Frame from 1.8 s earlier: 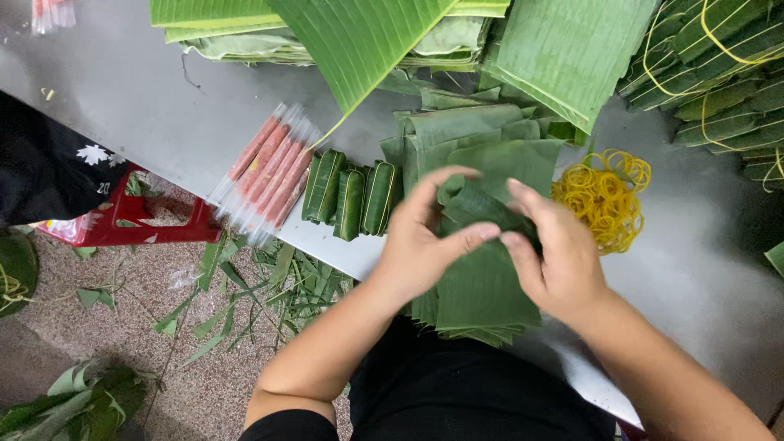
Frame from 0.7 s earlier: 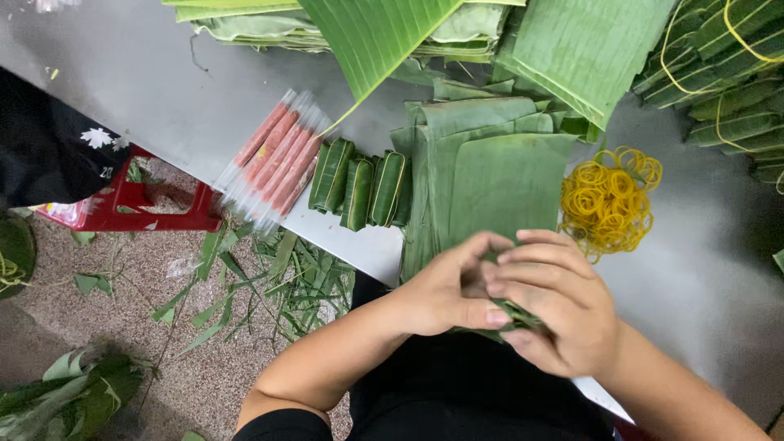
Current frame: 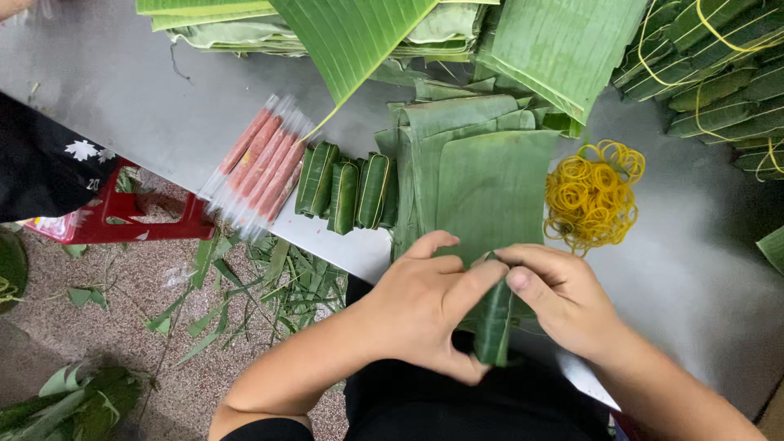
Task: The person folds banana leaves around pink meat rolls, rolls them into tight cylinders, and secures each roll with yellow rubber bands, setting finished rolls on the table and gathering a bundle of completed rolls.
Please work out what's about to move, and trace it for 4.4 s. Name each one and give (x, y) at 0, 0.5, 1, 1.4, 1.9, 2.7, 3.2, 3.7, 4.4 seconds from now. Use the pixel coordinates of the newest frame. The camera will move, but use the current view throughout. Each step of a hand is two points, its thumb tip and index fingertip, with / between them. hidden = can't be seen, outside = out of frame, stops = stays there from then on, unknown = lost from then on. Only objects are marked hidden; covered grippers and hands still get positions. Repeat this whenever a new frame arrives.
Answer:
banana leaf roll: (494, 316) (514, 317) (503, 303) (477, 301) (464, 240) (471, 297) (449, 306) (332, 211) hidden
large banana leaf piece: (349, 34) (349, 34) (349, 34) (349, 34) (349, 34) (349, 34) (349, 34) (348, 35) (427, 102)
yellow rubber band: hidden hidden (604, 209) (528, 262) (459, 243) (510, 289) (479, 293) hidden hidden
left hand: (474, 356)/(496, 263) (499, 363)/(521, 262) (494, 361)/(500, 242) (462, 368)/(499, 242) (463, 298)/(450, 195) (483, 330)/(445, 255) (453, 361)/(476, 239) (369, 244)/(317, 167) (292, 173)/(298, 124)
right hand: (510, 271)/(493, 253) (538, 269)/(503, 262) (606, 216)/(609, 209) (548, 248)/(534, 258) (482, 307)/(485, 296) (492, 296)/(463, 258) (478, 274)/(455, 254) (419, 86)/(408, 34) (546, 170)/(547, 140)

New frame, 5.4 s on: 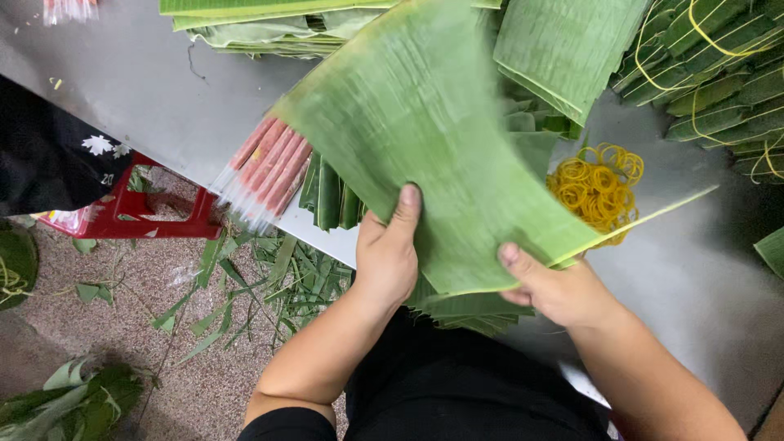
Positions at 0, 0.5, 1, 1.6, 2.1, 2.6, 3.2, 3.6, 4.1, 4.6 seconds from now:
large banana leaf piece: (423, 153) (384, 163) (230, 157) (349, 188) (463, 202) (467, 293) (478, 209) (462, 215) (458, 214) (456, 218)
pink meat roll in plastic: hidden hidden hidden hidden hidden hidden hidden (271, 132) (449, 254) (456, 251)
left hand: (405, 194)/(420, 175) (398, 206)/(423, 159) (270, 148)/(294, 133) (387, 232)/(397, 206) (441, 259)/(445, 229) (461, 251)/(474, 252) (344, 194)/(338, 171) (281, 147)/(260, 138) (405, 244)/(420, 239) (442, 261)/(431, 249)
right hand: (513, 239)/(503, 232) (474, 273)/(471, 277) (669, 203)/(629, 227) (534, 225)/(528, 177) (521, 228)/(525, 183) (474, 346)/(461, 277) (489, 251)/(478, 224) (447, 287)/(432, 254) (495, 257)/(486, 269) (474, 266)/(484, 254)

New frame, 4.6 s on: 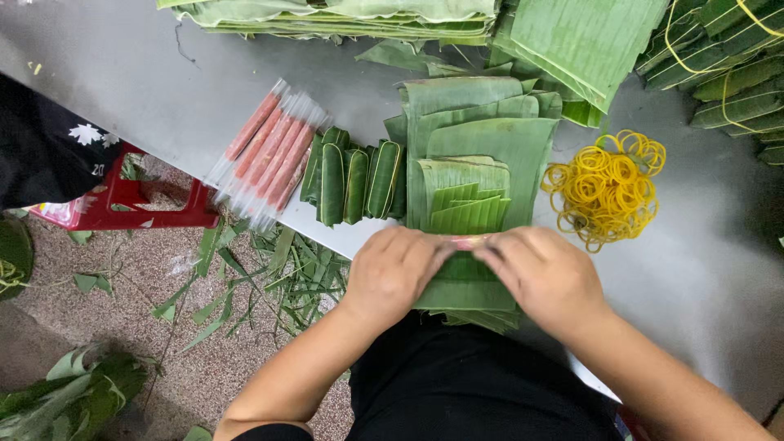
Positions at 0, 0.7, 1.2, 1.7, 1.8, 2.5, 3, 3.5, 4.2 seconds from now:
large banana leaf piece: (463, 208) (464, 202) (460, 198) (479, 228) hidden hidden hidden hidden hidden
banana leaf wrapping sheet: (496, 147) (496, 147) (474, 241) (479, 202) (482, 195) (484, 179) (478, 171) (479, 219) (491, 255)
left hand: (448, 252)/(437, 241) (455, 251)/(457, 223) (445, 317)/(447, 284) (465, 240)/(462, 227) (467, 230)/(462, 217) (461, 222)/(465, 199) (457, 192)/(466, 139) (483, 242)/(493, 193) (471, 315)/(473, 203)
right hand: (481, 258)/(492, 244) (480, 248)/(482, 222) (476, 238)/(472, 213) (484, 252)/(489, 227) (481, 254)/(489, 226) (482, 235)/(487, 208) (488, 198)/(488, 161) (506, 222)/(492, 175) (493, 307)/(492, 234)

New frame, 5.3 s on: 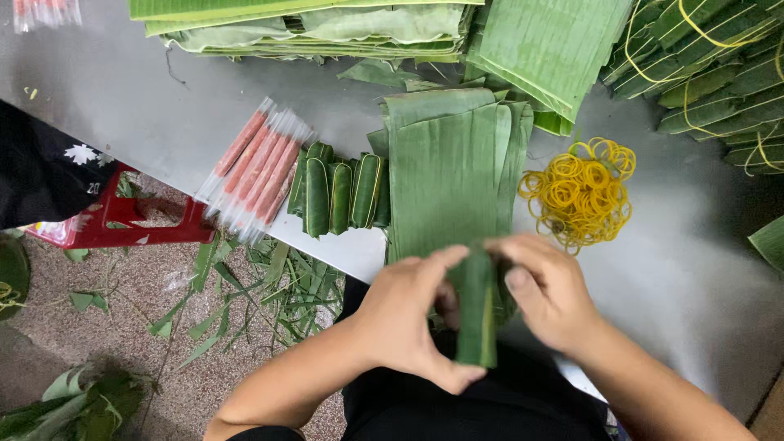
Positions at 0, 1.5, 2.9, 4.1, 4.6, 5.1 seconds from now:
banana leaf wrapping sheet: (477, 306) (438, 279) (444, 244) (341, 229) (335, 190) hidden
yellow rubber band: hidden (625, 193) (507, 266) hidden hidden hidden
left hand: (471, 365)/(471, 257) (459, 321)/(411, 225) (468, 280)/(415, 195) (369, 277)/(338, 187) (347, 193)/(277, 142) (321, 197)/(306, 157)
right hand: (496, 279)/(493, 255) (641, 193)/(642, 193) (621, 289)/(547, 289) (440, 240)/(419, 225) (350, 195)/(375, 154) (333, 221)/(370, 147)

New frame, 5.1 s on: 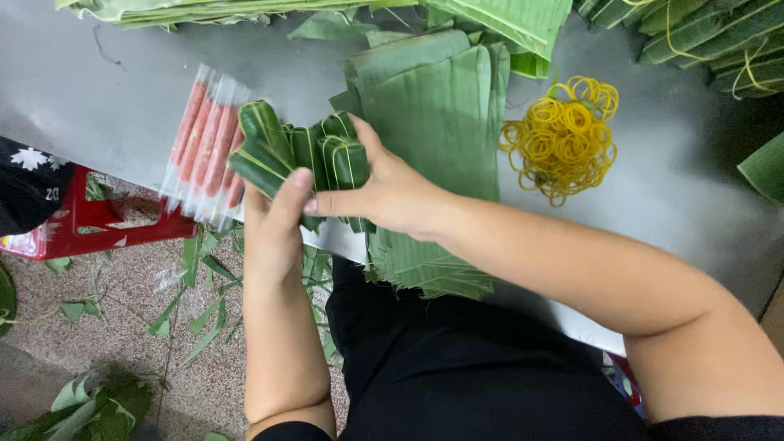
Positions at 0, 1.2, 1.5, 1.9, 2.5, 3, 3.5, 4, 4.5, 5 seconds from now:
bundle of banana leaf rolls: (306, 165) (449, 203) (450, 206) (339, 289) (441, 205) (443, 209) (332, 317) (337, 288) (334, 284) (329, 303)
yellow rubber band: hidden hidden hidden hidden hidden hidden hidden hidden (566, 156) (435, 239)
left hand: (295, 177)/(276, 136) (472, 272)/(409, 142) (461, 258)/(416, 147) (408, 324)/(295, 242) (487, 286)/(368, 152) (477, 278)/(401, 162) (366, 321)/(325, 272) (387, 305)/(305, 281) (386, 300)/(300, 272) (379, 297)/(288, 267)
right hand: (310, 200)/(342, 118) (470, 269)/(462, 143) (468, 261)/(453, 145) (417, 326)/(333, 223) (474, 282)/(466, 143) (462, 275)/(451, 141) (398, 332)/(313, 227) (402, 208)/(382, 192) (555, 150)/(560, 147) (280, 259)/(272, 248)

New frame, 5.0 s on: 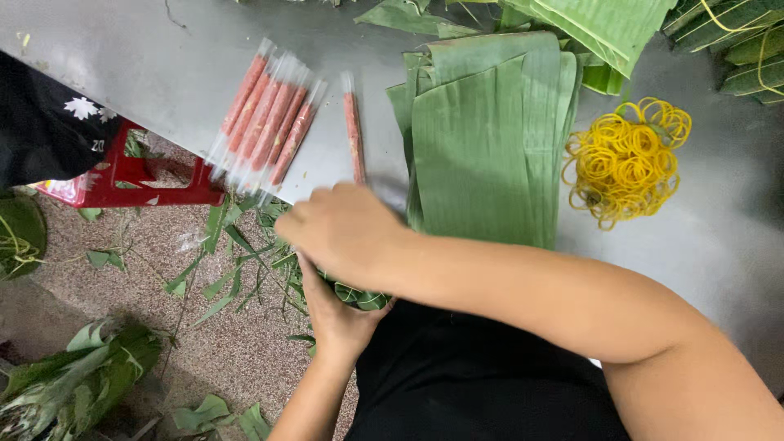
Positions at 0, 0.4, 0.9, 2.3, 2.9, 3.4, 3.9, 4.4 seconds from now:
bundle of banana leaf rolls: (352, 292) (367, 263) (360, 273) (779, 171) stops
yellow rubber band: (462, 242) (347, 292) hidden (730, 179) hidden hidden hidden hidden
pale banana leaf piece: hidden hidden hidden hidden hidden hidden outside (559, 11)
left hand: (394, 291)/(311, 248) (397, 293)/(327, 252) (413, 286)/(337, 261) (480, 316)/(512, 256) (474, 326)/(481, 266) (494, 286)/(499, 250) (339, 112)/(409, 105) outside/(432, 16)
right hand: (307, 241)/(300, 228) (380, 338)/(380, 342) (367, 219)/(359, 211) (751, 228)/outside unknown

